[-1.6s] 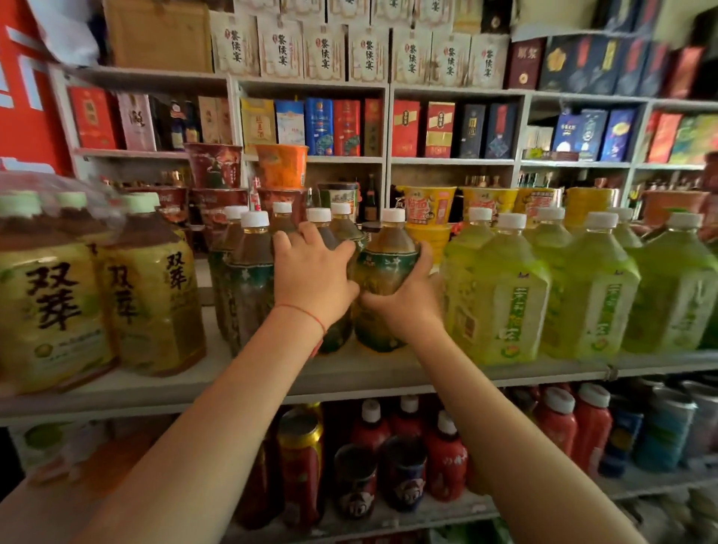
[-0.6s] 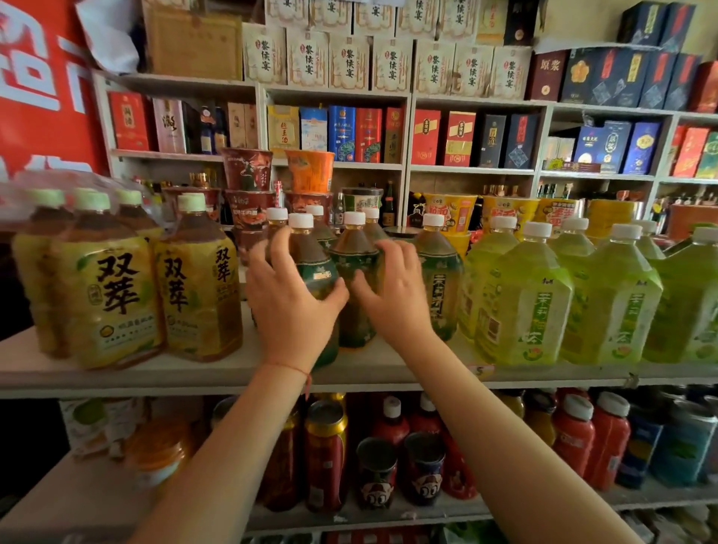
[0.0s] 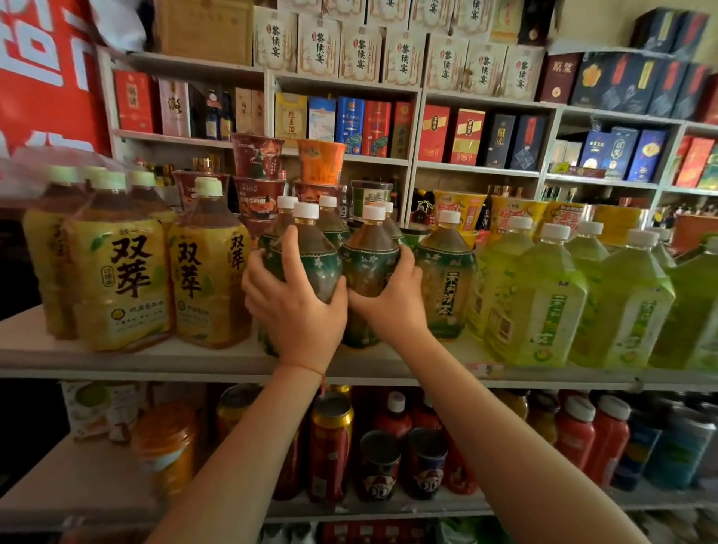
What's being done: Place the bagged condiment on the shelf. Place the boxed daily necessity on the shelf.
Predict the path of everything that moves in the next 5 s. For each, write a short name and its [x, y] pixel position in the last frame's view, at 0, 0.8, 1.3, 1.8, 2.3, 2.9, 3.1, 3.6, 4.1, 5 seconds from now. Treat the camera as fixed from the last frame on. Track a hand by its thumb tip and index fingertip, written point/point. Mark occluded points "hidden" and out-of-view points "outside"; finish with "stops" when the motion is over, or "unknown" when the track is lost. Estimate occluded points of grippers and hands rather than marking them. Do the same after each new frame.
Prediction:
dark green label jasmine tea bottle: [305, 285] [299, 290] [299, 290] [299, 290] [305, 291] [286, 287] [285, 287] [285, 288] [286, 288] [324, 291]
dark green label jasmine tea bottle: [369, 282] [430, 295] [465, 296] [461, 294] stops
dark green label jasmine tea bottle: [389, 252] [389, 252] [389, 252] [389, 252] [389, 252] [376, 261] [378, 261] [383, 266] [375, 273] [368, 274]
left hand: [341, 278]/[287, 233] [412, 267]/[401, 260] [436, 269]/[459, 269] [430, 262]/[455, 263] [344, 270]/[305, 212] [311, 268]/[306, 243] [310, 268]/[306, 242] [311, 268]/[306, 241] [310, 268]/[305, 242] [339, 292]/[291, 244]
right hand: [339, 286]/[402, 243] [398, 292]/[473, 260] [435, 292]/[470, 249] [432, 289]/[445, 254] [337, 298]/[336, 268] [358, 267]/[370, 221] [352, 266]/[365, 223] [357, 228]/[375, 223] [350, 228]/[360, 229] [363, 181]/[346, 211]

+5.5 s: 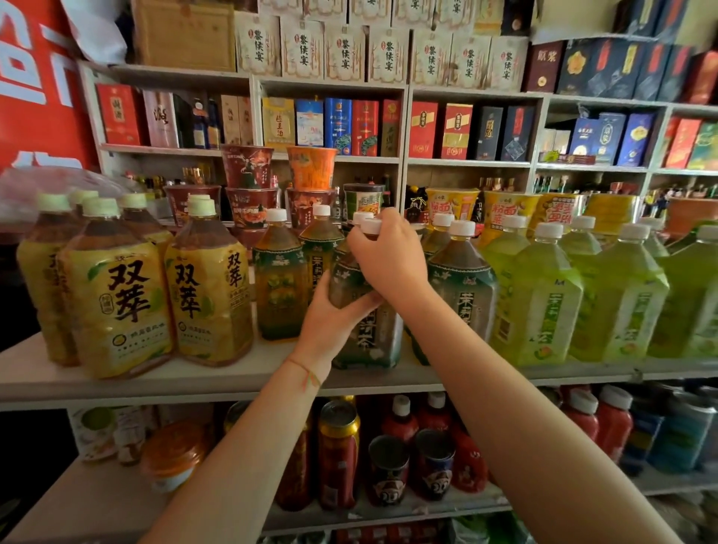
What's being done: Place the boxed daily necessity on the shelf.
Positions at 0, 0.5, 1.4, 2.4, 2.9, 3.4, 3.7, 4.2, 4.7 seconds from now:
dark green label jasmine tea bottle: [279, 278] [279, 278] [282, 281] [260, 291] [242, 301] [213, 300] stops
dark green label jasmine tea bottle: [321, 258] [321, 258] [321, 258] [321, 258] [321, 258] [321, 258] [321, 263] [310, 265] [294, 281]
left hand: [383, 298]/[362, 271] [364, 282]/[356, 275] [194, 295]/[217, 247] [257, 267]/[257, 239] [251, 273]/[245, 240] [224, 256]/[213, 249] [223, 258]/[213, 249] [223, 257]/[213, 246] [221, 261]/[211, 241]
right hand: [355, 225]/[371, 230] [351, 230]/[364, 206] [251, 277]/[300, 231] [280, 243]/[260, 263] [285, 272]/[251, 291] [274, 259]/[281, 259] [283, 250]/[307, 230] [274, 243]/[297, 221] [262, 234]/[275, 239]

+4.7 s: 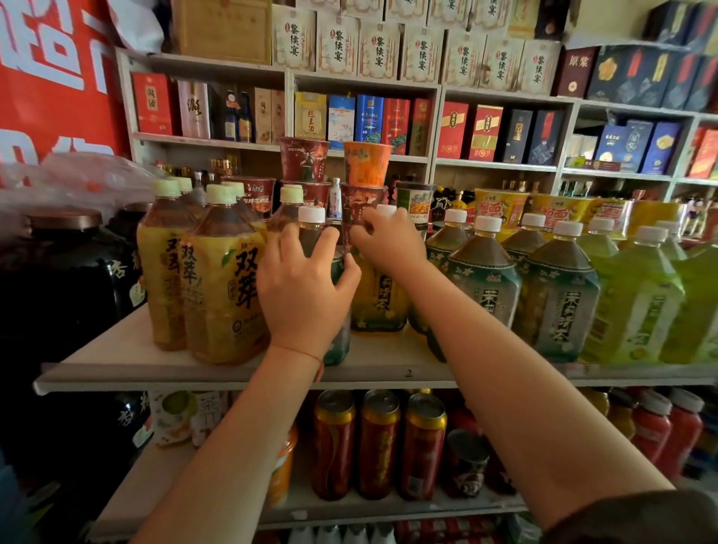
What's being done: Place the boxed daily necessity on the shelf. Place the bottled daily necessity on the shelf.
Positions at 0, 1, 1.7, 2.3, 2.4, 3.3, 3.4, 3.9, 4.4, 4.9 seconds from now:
dark green label jasmine tea bottle: [314, 292] [367, 295] [392, 293] stops
yellow label tea bottle: [226, 283] [226, 283] [226, 283] [194, 279] [199, 278] [198, 278] [195, 276] [141, 276] [120, 273] [112, 277]
yellow label tea bottle: [167, 269] [167, 269] [167, 269] [167, 269] [167, 269] [144, 264] [151, 262] [155, 256] stops
left hand: [339, 252]/[323, 232] [375, 287]/[350, 267] [289, 280]/[256, 253] [196, 268]/[171, 235] [167, 259]/[163, 236] [156, 276]/[102, 211] [149, 272]/[120, 219] [87, 239]/[120, 249] [136, 251]/[70, 196] [188, 265]/[171, 212]
right hand: [355, 227]/[364, 233] [359, 223]/[360, 234] [335, 257]/[333, 220] [215, 259]/[220, 274] [210, 253]/[222, 277] [133, 284]/[244, 260] [126, 286]/[235, 258] [90, 311]/[176, 263] [197, 266]/[237, 225] [253, 277]/[317, 262]

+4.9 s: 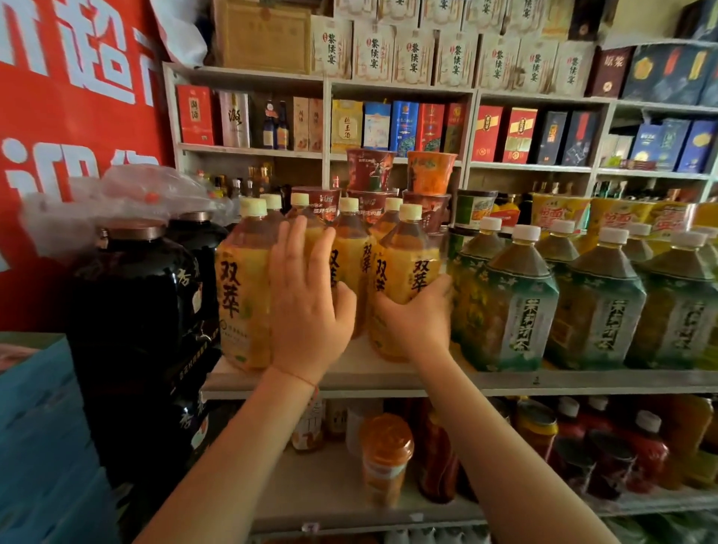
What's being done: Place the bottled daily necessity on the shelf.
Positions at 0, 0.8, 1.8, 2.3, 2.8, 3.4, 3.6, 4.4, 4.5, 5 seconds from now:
yellow label tea bottle: [405, 287] [336, 288] [331, 287] [334, 287] [355, 289] [382, 296] [410, 294] [421, 293] [423, 294] [431, 293]
yellow label tea bottle: [387, 265] [392, 263] [399, 281] [405, 279] [403, 280] [411, 279] stops
left hand: [337, 281]/[325, 232] [371, 261]/[357, 243] [364, 266]/[352, 244] [369, 263]/[357, 243] [385, 257]/[375, 226] [405, 281]/[367, 269] [436, 293]/[398, 275] [445, 268]/[418, 268] [447, 269]/[417, 265] [396, 283]/[390, 272]
right hand: [377, 289]/[431, 274] [400, 276]/[415, 243] [404, 284]/[440, 226] [380, 254]/[397, 220] [380, 259]/[392, 222] [427, 218]/[409, 216] [451, 252]/[448, 245] [460, 272]/[425, 293] [462, 275]/[425, 293] [445, 264]/[473, 223]

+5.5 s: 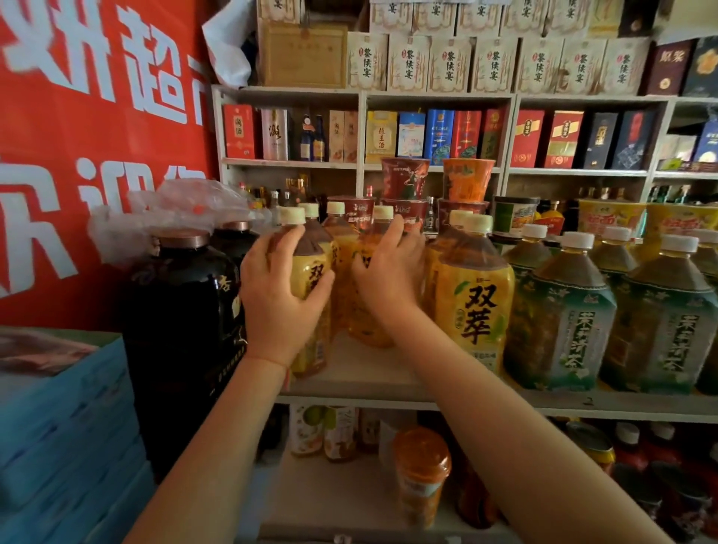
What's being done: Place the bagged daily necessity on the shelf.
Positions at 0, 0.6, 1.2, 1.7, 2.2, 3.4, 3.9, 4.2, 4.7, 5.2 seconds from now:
yellow label tea bottle: [294, 295] [297, 293] [307, 297] [354, 297] [372, 297] [380, 294] stops
yellow label tea bottle: [313, 275] [313, 275] [313, 275] [313, 275] [313, 275] [307, 276] [271, 279] [258, 279] [250, 283] [249, 282]
yellow label tea bottle: [340, 267] [340, 267] [340, 267] [340, 267] [340, 267] [340, 267] [330, 265] [331, 265] [326, 266] [313, 279]
left hand: [328, 270]/[297, 228] [323, 280]/[287, 229] [319, 324]/[284, 286] [364, 329]/[328, 281] [393, 341]/[363, 296] [292, 279]/[297, 274] [299, 280]/[242, 253] [285, 276]/[231, 256] [275, 283]/[223, 256] [279, 285]/[219, 255]
right hand: [358, 254]/[404, 218] [343, 253]/[391, 223] [344, 255]/[379, 230] [388, 226]/[385, 227] [399, 237]/[403, 240] [306, 275]/[337, 271] [310, 275]/[317, 264] [299, 246]/[342, 217] [290, 252]/[339, 217] [296, 251]/[322, 227]

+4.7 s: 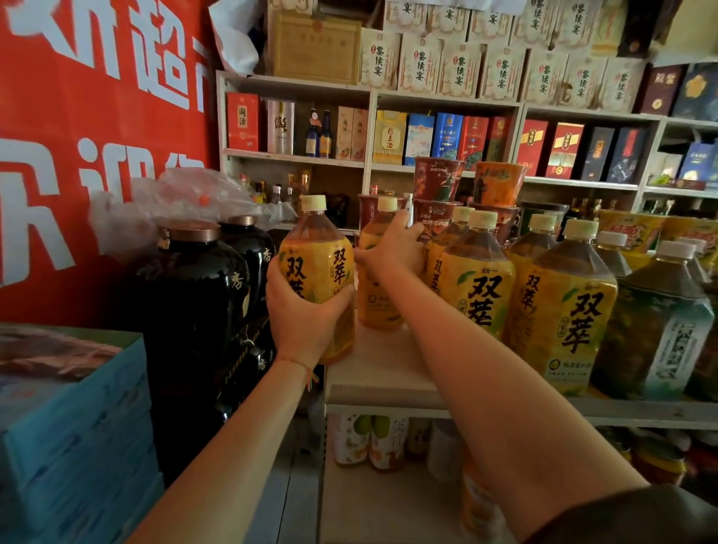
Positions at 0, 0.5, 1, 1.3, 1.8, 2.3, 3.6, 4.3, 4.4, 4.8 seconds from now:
yellow label tea bottle: [317, 283] [326, 283] [368, 283] [384, 290] [386, 298] [391, 306] [377, 302] stops
yellow label tea bottle: [384, 267] [380, 280] [396, 281] stops
left hand: [355, 284]/[287, 253] [367, 287]/[293, 252] [404, 283]/[319, 256] [409, 287]/[336, 262] [410, 324]/[348, 273] [335, 335]/[354, 328] [347, 267]/[393, 292] [461, 279]/[444, 277] [455, 272]/[451, 277] [460, 265]/[457, 269]
right hand: [348, 251]/[398, 216] [367, 250]/[390, 226] [404, 264]/[400, 267] [404, 286]/[408, 274] [413, 304]/[412, 285] [425, 362]/[432, 335] [421, 285]/[384, 299] [517, 281]/[497, 279] [516, 277]/[489, 280] [508, 277]/[478, 289]

